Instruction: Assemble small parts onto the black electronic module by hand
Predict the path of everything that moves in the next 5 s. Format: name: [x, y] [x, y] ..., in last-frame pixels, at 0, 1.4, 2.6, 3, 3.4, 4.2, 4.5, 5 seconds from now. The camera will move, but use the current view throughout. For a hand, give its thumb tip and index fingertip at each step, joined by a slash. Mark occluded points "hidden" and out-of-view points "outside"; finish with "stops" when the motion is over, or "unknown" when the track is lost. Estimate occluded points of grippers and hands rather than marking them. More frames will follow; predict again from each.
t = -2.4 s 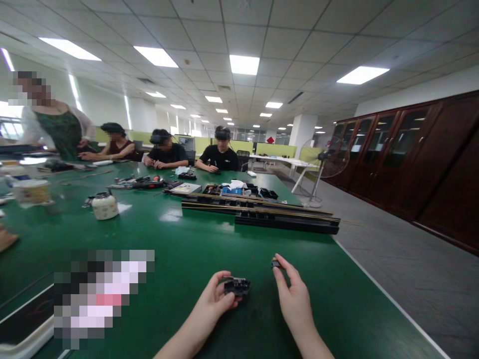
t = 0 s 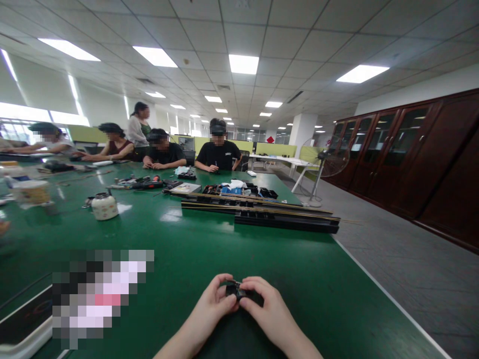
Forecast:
right hand: [244, 300]/[239, 291] [244, 302]/[239, 284] [246, 293]/[238, 285] [245, 291]/[243, 274] [245, 288]/[243, 276] [247, 287]/[245, 273] [246, 289]/[244, 274] [244, 296]/[240, 285]

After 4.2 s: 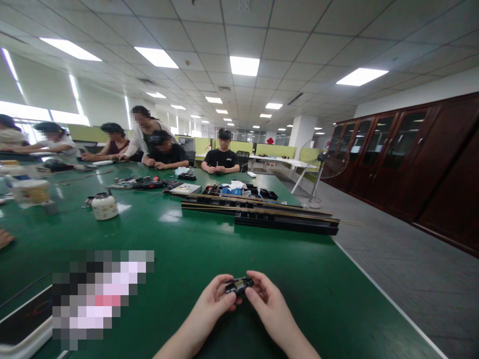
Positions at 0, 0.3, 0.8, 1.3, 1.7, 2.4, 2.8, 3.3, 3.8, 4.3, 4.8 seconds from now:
small circuit board part: [239, 283] [240, 284] [240, 288] [251, 279] [265, 268] [274, 264] [243, 284] [240, 289] [239, 284] stops
right hand: [247, 288]/[245, 274] [246, 290]/[245, 275] [244, 298]/[240, 286] [253, 284]/[251, 273] [266, 273]/[266, 261] [274, 271]/[274, 259] [247, 290]/[244, 279] [244, 299]/[239, 288] [247, 292]/[243, 275] [246, 287]/[246, 275] [246, 287]/[245, 276]

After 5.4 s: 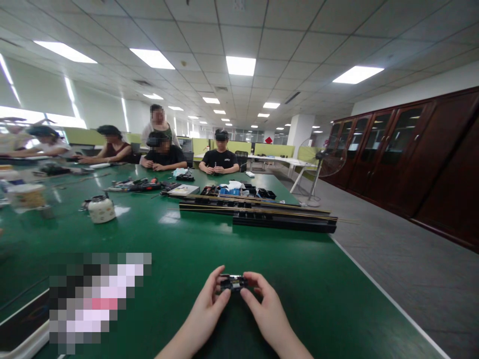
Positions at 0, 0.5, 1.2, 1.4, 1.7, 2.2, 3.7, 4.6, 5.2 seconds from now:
black electronic module: [234, 283] [233, 285] [231, 290] [230, 292] [231, 293] [231, 293] [231, 294] [233, 290] [233, 288]
small circuit board part: [235, 283] [236, 284] [235, 288] [235, 290] [237, 290] [256, 271] [236, 289] stops
left hand: [230, 288]/[225, 268] [230, 295]/[227, 273] [227, 301]/[230, 285] [228, 302]/[231, 286] [228, 303]/[231, 285] [226, 304]/[230, 286] [226, 307]/[229, 286] [229, 297]/[230, 281] [235, 295]/[230, 282]
right hand: [243, 290]/[242, 276] [244, 288]/[241, 275] [244, 291]/[240, 279] [241, 296]/[237, 285] [240, 299]/[236, 290] [256, 276]/[256, 267] [241, 295]/[236, 285] [240, 298]/[236, 281] [237, 294]/[239, 276]

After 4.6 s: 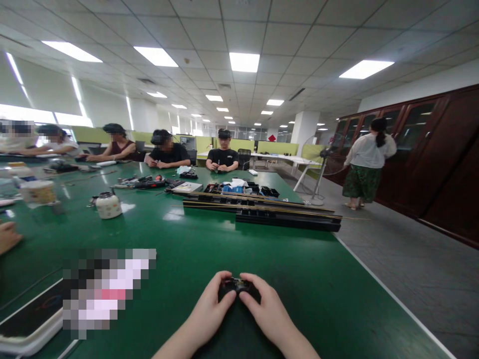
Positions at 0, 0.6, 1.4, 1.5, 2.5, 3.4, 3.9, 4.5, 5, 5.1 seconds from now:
small circuit board part: [239, 283] [238, 282] [237, 281] [237, 280] [237, 284] [239, 284] [239, 284] [263, 265] [262, 268] [250, 277]
right hand: [243, 294]/[239, 277] [240, 290]/[243, 273] [242, 284]/[241, 275] [243, 284]/[241, 276] [240, 290]/[237, 280] [243, 291]/[238, 282] [243, 290]/[238, 281] [263, 269]/[264, 259] [263, 273]/[262, 262] [253, 279]/[251, 269]

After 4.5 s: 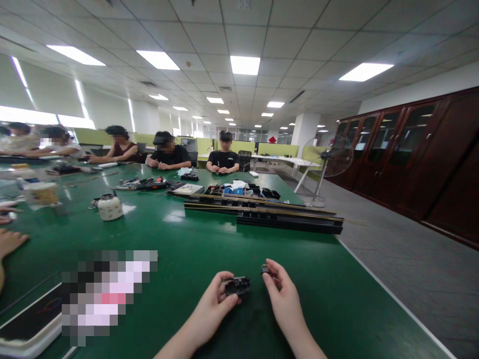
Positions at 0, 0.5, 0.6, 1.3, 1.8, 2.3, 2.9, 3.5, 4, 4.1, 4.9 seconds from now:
small circuit board part: [265, 268] [264, 271] [252, 280] [239, 287] [238, 289] [238, 288] [240, 285] stops
right hand: [265, 272]/[265, 262] [265, 276]/[263, 265] [255, 283]/[253, 272] [246, 295]/[239, 287] [245, 299]/[239, 291] [244, 302]/[239, 286] [245, 291]/[245, 276] [249, 288]/[246, 276] [250, 284]/[247, 275] [250, 283]/[247, 275] [246, 292]/[242, 281]

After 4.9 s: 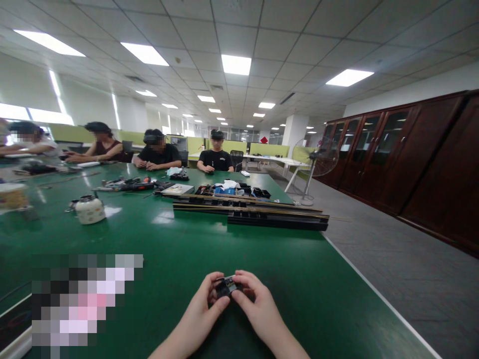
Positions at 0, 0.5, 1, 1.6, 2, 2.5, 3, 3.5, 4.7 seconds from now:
small circuit board part: [231, 284] [232, 286] [243, 277] [262, 263] [266, 260] [238, 281] [230, 288] stops
right hand: [234, 291]/[231, 280] [234, 292]/[231, 283] [243, 280]/[240, 272] [262, 265]/[262, 256] [267, 263]/[268, 253] [242, 282]/[239, 272] [234, 294]/[230, 285] [236, 300]/[232, 279] [238, 289]/[231, 283]

